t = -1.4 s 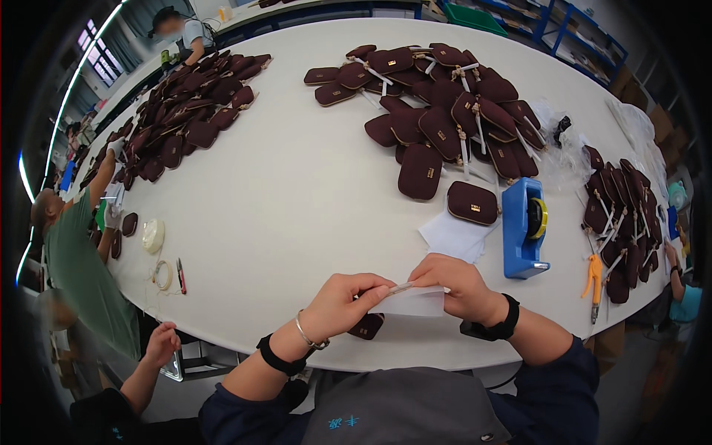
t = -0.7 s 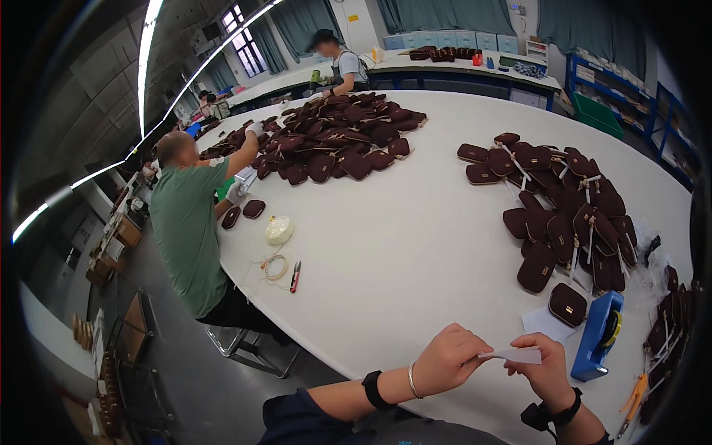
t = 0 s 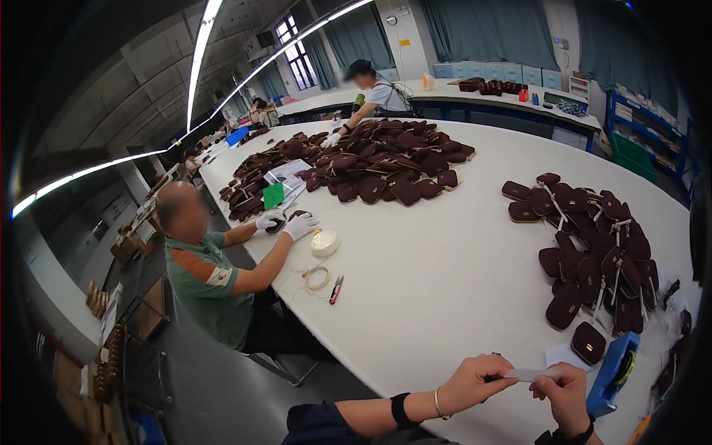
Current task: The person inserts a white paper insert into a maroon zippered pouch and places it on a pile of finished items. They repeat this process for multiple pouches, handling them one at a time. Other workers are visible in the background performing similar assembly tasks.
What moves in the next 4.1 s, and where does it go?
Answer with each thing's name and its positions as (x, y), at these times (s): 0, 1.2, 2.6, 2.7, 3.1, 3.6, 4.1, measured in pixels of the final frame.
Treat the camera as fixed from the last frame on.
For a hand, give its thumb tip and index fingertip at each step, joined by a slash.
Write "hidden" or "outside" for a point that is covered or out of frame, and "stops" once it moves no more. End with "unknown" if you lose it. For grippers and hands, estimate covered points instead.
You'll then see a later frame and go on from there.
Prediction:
white paper wrapping sheet: (527, 375) (526, 381) (515, 398) (514, 401) (520, 396) stops
left hand: (510, 383)/(512, 382) (505, 385)/(507, 380) (501, 401)/(504, 395) (502, 403)/(502, 399) (501, 396)/(498, 396) stops
right hand: (537, 381)/(539, 385) (533, 385)/(534, 388) (525, 403)/(525, 402) (525, 406)/(525, 405) (583, 392)/(580, 391) (612, 405)/(609, 406) (612, 412)/(608, 416)

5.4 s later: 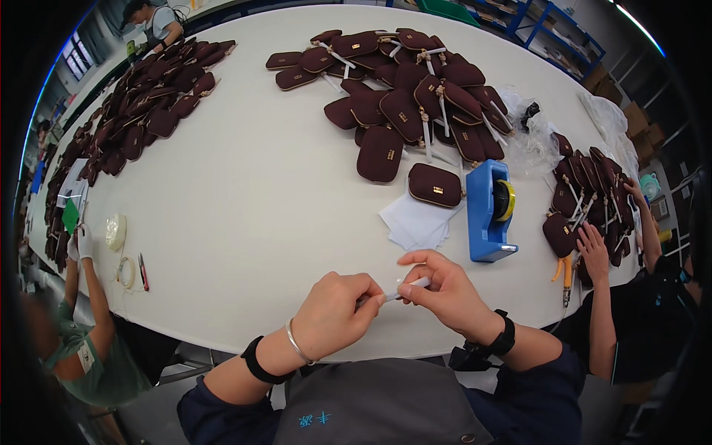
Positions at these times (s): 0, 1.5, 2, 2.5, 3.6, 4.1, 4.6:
maroon zippered pouch: hidden hidden (358, 285) (353, 285) (427, 174) (426, 144) (439, 144)
white paper wrapping sheet: (407, 289) (390, 280) (358, 261) (329, 251) (471, 118) (469, 100) (450, 111)
left hand: (381, 299)/(376, 301) (366, 292)/(371, 280) (370, 283)/(371, 266) (340, 268)/(351, 258) (289, 290)/(291, 282) (296, 306)/(294, 292) (310, 327)/(303, 284)
right hand: (402, 288)/(400, 283) (383, 320)/(376, 266) (351, 322)/(348, 290) (342, 302)/(332, 276) (450, 136)/(442, 145) (453, 107)/(447, 117) (448, 123)/(462, 120)

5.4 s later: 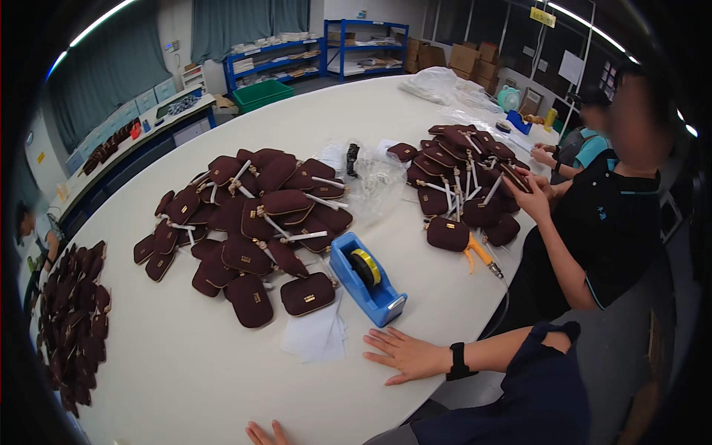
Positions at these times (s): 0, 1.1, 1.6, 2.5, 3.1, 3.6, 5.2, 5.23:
maroon zippered pouch: (287, 259) (287, 259) (287, 259) (287, 259) (283, 246) (244, 205) stops
white paper wrapping sheet: (307, 236) (307, 236) (307, 236) (307, 236) (308, 233) (225, 222) stops
left hand: outside/(271, 422) outside/(267, 419) outside/(270, 419) (327, 358)/(303, 330) (322, 362)/(300, 333) (316, 366)/(298, 340) (182, 431)/(163, 430) (182, 434)/(163, 431)
right hand: (386, 383)/(366, 352) (405, 390)/(384, 369) (405, 390)/(385, 369) (314, 291)/(306, 281) (288, 256)/(301, 244) (278, 227)/(290, 213) (354, 353)/(330, 323) (355, 353)/(331, 324)

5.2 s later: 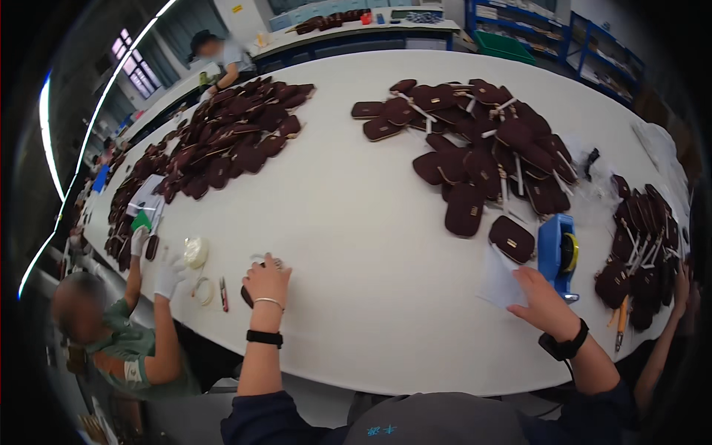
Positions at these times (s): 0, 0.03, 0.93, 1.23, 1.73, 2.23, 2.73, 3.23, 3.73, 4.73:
maroon zippered pouch: (250, 294) (252, 291) (344, 283) (410, 335) (423, 339) (432, 312) (434, 253) (412, 274) stops
left hand: (292, 270)/(274, 258) (289, 272)/(271, 258) (317, 280)/(319, 269) (413, 313)/(413, 300) (431, 328)/(418, 300) (403, 386)/(404, 342) (325, 313)/(320, 311) (374, 345)/(365, 358) (412, 418)/(429, 407) (373, 402)/(382, 397)
right hand: (513, 311)/(518, 273) (513, 312)/(518, 275) (464, 309)/(459, 294) (434, 297)/(422, 287) (440, 309)/(435, 309) (448, 297)/(447, 293) (442, 249)/(447, 251) (443, 329)/(435, 293) (481, 412)/(468, 401) (487, 405)/(484, 402)

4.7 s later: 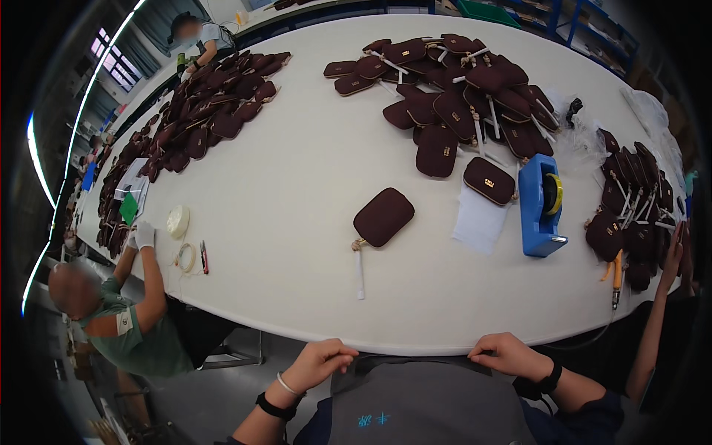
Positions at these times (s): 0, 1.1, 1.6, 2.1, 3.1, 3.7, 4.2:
maroon zippered pouch: (384, 217) (382, 226) (383, 224) (411, 242) (454, 311) (594, 237) (635, 239)
left hand: (350, 357)/(360, 352) (362, 261)/(352, 262) (361, 255)/(349, 253) (384, 238)/(383, 237) (427, 302)/(444, 295) (415, 285)/(431, 291) (413, 286)/(426, 285)
right hand: (474, 362)/(471, 359) (465, 342)/(461, 346) (464, 327)/(461, 323) (468, 274)/(466, 268) (439, 289)/(438, 283) (620, 217)/(620, 215) (658, 216)/(660, 217)

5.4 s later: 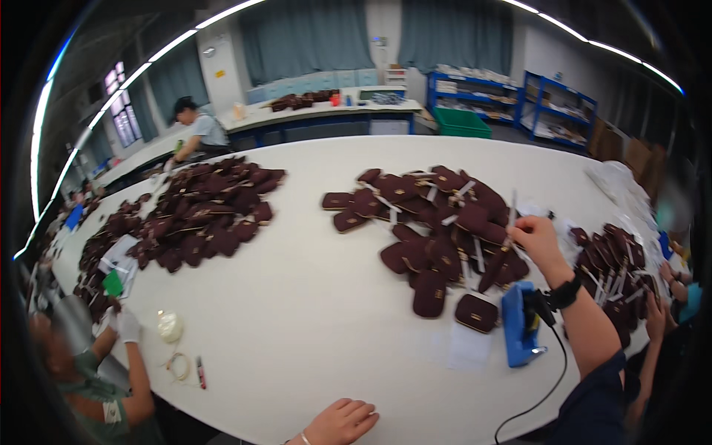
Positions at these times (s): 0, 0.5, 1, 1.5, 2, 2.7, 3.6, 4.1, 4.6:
maroon zippered pouch: (494, 268) (441, 230) (423, 219) (414, 216) (412, 229) stops
left hand: (369, 425)/(376, 416) (349, 417)/(353, 412) (346, 413)/(351, 407) (344, 417)/(352, 410) (348, 419)/(356, 412) (361, 429)/(366, 421) outside (411, 439)/(402, 444) outside/(376, 404)
right hand: (509, 232)/(512, 235) (451, 184)/(451, 187) (427, 183)/(428, 183) (422, 193)/(423, 188) (422, 223)/(426, 221) (476, 406)/(465, 384) (468, 432)/(468, 432) (465, 432)/(467, 432) outside/(472, 410)

